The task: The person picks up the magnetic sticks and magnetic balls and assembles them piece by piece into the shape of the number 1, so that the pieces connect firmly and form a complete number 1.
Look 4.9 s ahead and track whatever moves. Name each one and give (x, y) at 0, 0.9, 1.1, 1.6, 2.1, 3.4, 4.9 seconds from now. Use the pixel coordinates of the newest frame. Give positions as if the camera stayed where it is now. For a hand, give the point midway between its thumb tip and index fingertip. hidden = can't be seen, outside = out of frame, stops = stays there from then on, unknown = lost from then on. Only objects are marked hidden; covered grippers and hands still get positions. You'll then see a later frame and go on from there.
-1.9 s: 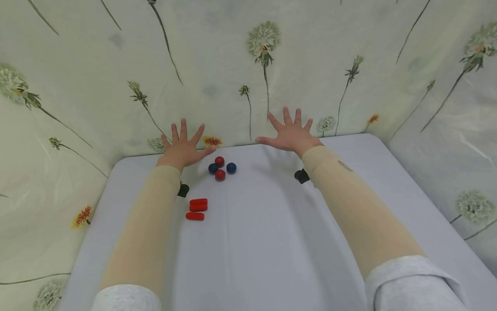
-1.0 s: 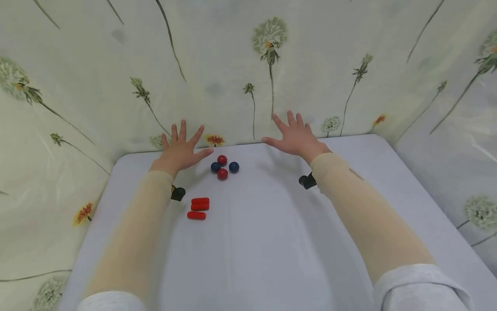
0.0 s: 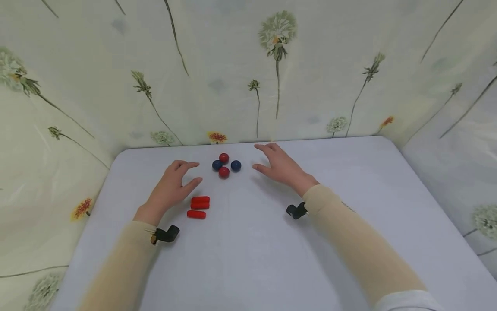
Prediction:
blue magnetic ball: (236, 166) (236, 166) (236, 166) (235, 165) (237, 165) (262, 178) (261, 178)
red magnetic stick: (196, 214) (196, 214) (196, 214) (196, 214) (196, 213) (197, 213) (208, 214)
left hand: (210, 172) (203, 209) (205, 212) (207, 213) (207, 211) (207, 212) (219, 213)
right hand: (263, 157) (255, 165) (250, 165) (243, 165) (244, 166) (268, 175) (270, 176)

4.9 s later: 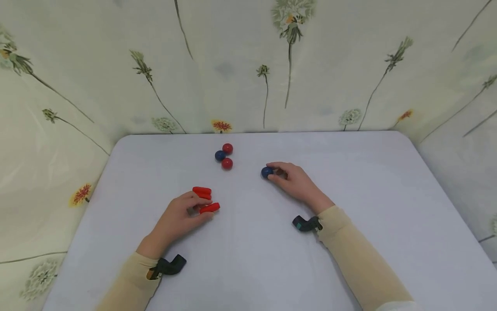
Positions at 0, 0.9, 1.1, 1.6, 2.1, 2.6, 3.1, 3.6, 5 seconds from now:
red magnetic stick: (210, 208) (239, 202) (245, 200) (256, 190) (256, 184) stops
left hand: (222, 208) (251, 201) (257, 198) (267, 190) (268, 184) stops

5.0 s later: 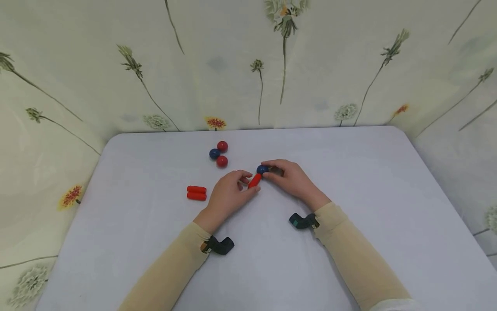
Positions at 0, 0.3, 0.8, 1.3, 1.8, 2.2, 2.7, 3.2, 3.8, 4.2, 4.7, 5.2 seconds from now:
red magnetic ball: (222, 162) (222, 162) (222, 162) (223, 162) (222, 164) (223, 167) (226, 168) (231, 177) (238, 190) (239, 195) (241, 199) (244, 199)
left hand: (264, 181) (257, 177) (239, 164) (232, 160) (233, 164) (234, 168) (236, 169) (243, 178) (248, 190) (249, 194) (251, 198) (254, 197)

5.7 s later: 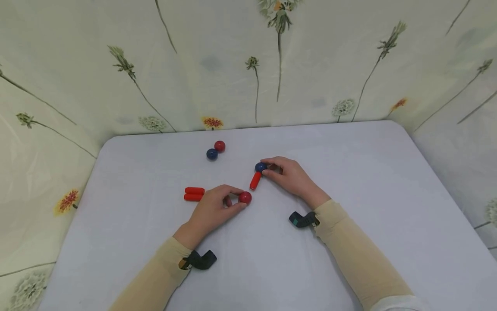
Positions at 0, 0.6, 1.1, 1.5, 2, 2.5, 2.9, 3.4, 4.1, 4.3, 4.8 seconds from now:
left hand: (253, 197) (257, 195) (258, 194) (259, 193) (259, 192) (259, 192) (253, 193) (222, 189) (206, 198) (206, 200) (206, 204)

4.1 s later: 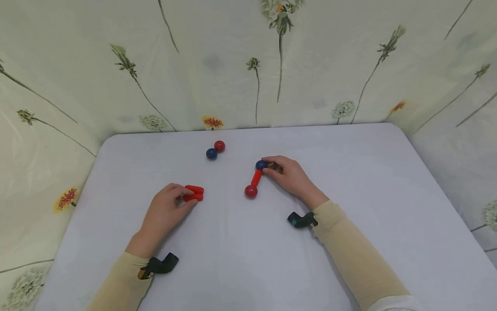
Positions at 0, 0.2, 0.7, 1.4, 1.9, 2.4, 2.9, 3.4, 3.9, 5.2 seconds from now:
red magnetic stick: (193, 197) (194, 199) (193, 202) (208, 204) (226, 207) (236, 206) (241, 204) stops
left hand: (205, 197) (206, 200) (206, 203) (221, 204) (237, 208) (248, 207) (252, 204) stops

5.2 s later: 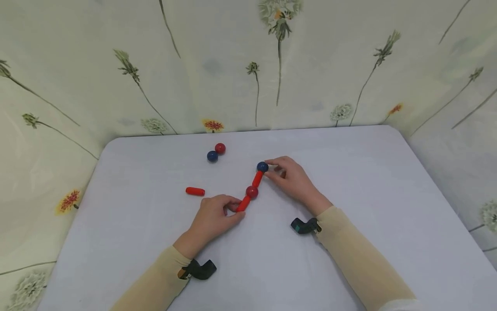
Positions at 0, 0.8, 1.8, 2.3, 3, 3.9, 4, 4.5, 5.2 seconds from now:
blue magnetic ball: (213, 156) (213, 156) (213, 156) (213, 156) (213, 156) (212, 154) (212, 155) (206, 158) (203, 166)
left hand: (252, 206) (251, 204) (254, 203) (254, 202) (224, 166) (224, 155) (224, 156) (220, 156) (216, 164)
right hand: (274, 168) (264, 188) stops

